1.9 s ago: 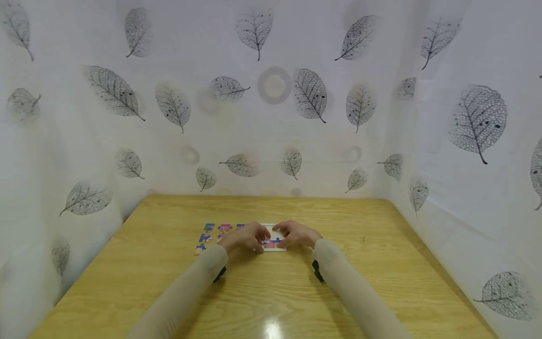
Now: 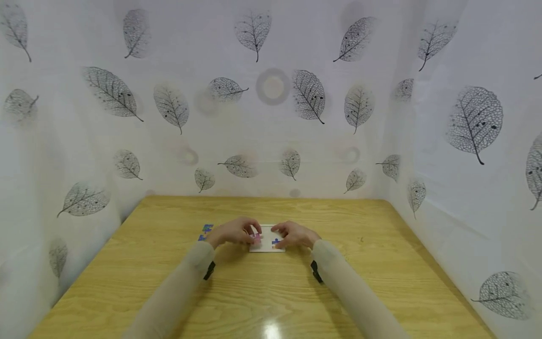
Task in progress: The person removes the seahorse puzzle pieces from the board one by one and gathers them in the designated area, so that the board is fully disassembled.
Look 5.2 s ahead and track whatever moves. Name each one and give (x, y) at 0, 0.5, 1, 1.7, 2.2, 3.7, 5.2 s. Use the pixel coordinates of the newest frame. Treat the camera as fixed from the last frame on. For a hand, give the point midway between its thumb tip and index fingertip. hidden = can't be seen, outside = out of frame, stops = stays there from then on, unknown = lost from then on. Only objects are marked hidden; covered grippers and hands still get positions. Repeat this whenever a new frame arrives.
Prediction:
pink jigsaw puzzle piece: (256, 240) (246, 243) (232, 246) (220, 250) (219, 251) stops
left hand: (258, 238) (247, 243) (232, 246) (222, 251) (219, 250) (219, 253) (234, 236)

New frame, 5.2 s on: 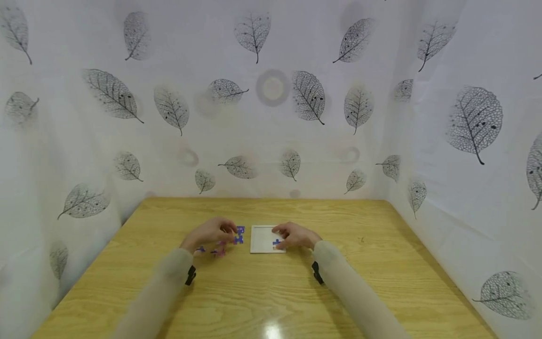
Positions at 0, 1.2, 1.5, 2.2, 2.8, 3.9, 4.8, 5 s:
blue and yellow jigsaw puzzle piece: (278, 244) (278, 244) (278, 244) (278, 242) (277, 241) (262, 239) (241, 243) (239, 245)
left hand: (234, 237) (274, 245) (278, 245) (278, 247) (277, 244) (263, 238) (242, 243) (239, 245)

